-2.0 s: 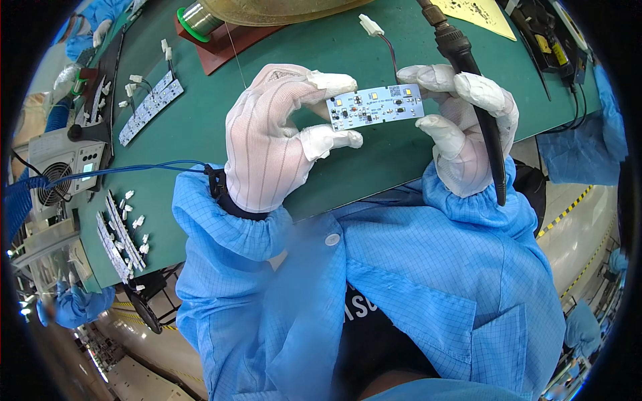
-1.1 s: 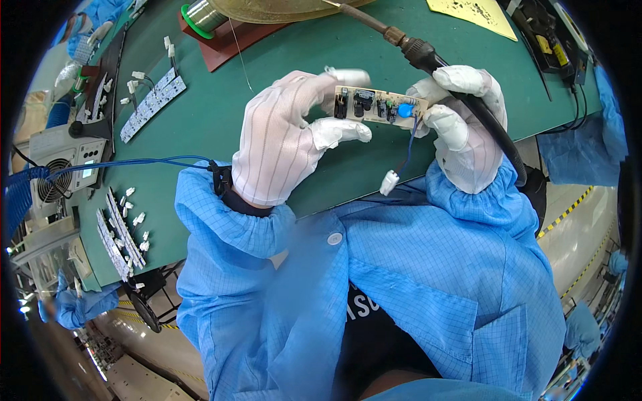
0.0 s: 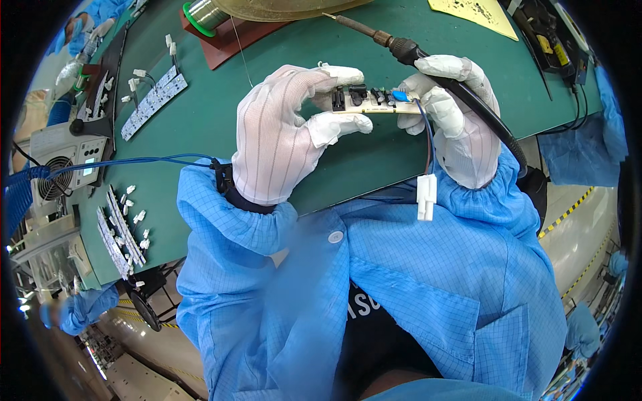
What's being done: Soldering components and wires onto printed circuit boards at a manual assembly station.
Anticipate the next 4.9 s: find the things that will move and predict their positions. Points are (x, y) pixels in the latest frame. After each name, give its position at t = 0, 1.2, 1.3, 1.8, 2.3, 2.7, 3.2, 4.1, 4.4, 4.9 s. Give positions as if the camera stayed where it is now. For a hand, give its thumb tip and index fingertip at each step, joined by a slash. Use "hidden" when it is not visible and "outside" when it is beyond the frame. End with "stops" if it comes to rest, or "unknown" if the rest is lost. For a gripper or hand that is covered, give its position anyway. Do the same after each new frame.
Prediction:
white LED circuit board with wire connector: (375, 100) (379, 106) (379, 106) (381, 108) (379, 106) (391, 109) (391, 116) (386, 99) (383, 100) (387, 103)
black-handled soldering iron: (417, 58) (428, 58) (430, 58) (431, 58) (425, 58) (480, 62) (489, 79) (482, 75) (478, 61) (478, 60)
left hand: (364, 125)/(346, 80) (355, 126)/(346, 75) (356, 128)/(348, 71) (360, 132)/(349, 73) (357, 130)/(346, 76) (372, 136)/(360, 78) (367, 137)/(365, 98) (369, 133)/(358, 75) (366, 132)/(355, 78) (365, 139)/(356, 81)
right hand: (429, 95)/(419, 61) (431, 109)/(427, 66) (430, 110)/(431, 66) (432, 113)/(437, 65) (430, 106)/(428, 64) (433, 117)/(477, 72) (431, 126)/(477, 95) (421, 127)/(464, 95) (423, 119)/(467, 71) (429, 127)/(479, 68)

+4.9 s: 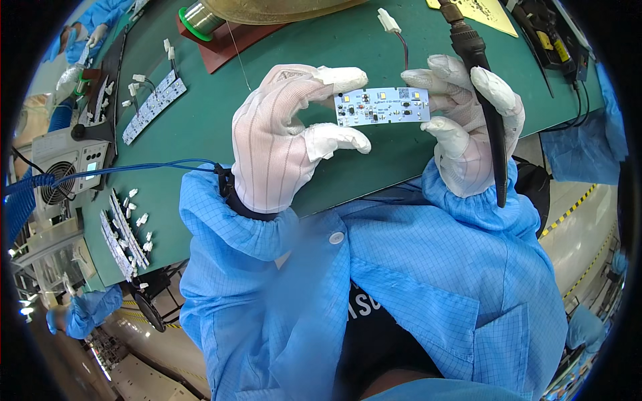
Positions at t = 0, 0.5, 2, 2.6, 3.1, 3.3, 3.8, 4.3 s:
black-handled soldering iron: (473, 59) (453, 58) (472, 60) (462, 59) stops
left hand: (361, 142)/(350, 84) (369, 155)/(345, 93) (368, 148)/(348, 88) (372, 153)/(351, 91) stops
right hand: (425, 128)/(473, 68) (415, 117)/(441, 62) (426, 128)/(472, 67) (421, 121)/(462, 63) stops

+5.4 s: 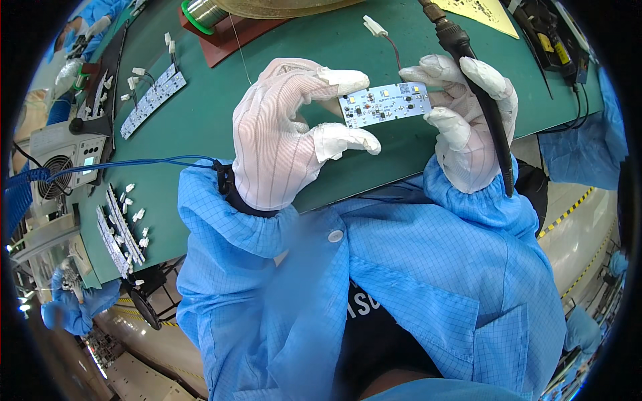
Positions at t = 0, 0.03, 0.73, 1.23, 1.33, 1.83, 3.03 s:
left hand: (374, 148)/(348, 90) (374, 148)/(348, 90) (376, 150)/(346, 93) (375, 150)/(348, 93) (376, 151)/(347, 93) (371, 141)/(350, 82) (362, 142)/(348, 79)
right hand: (428, 116)/(461, 58) (428, 116)/(461, 59) (434, 117)/(457, 61) (432, 116)/(454, 61) (431, 116)/(454, 61) (431, 123)/(473, 67) (428, 123)/(470, 65)

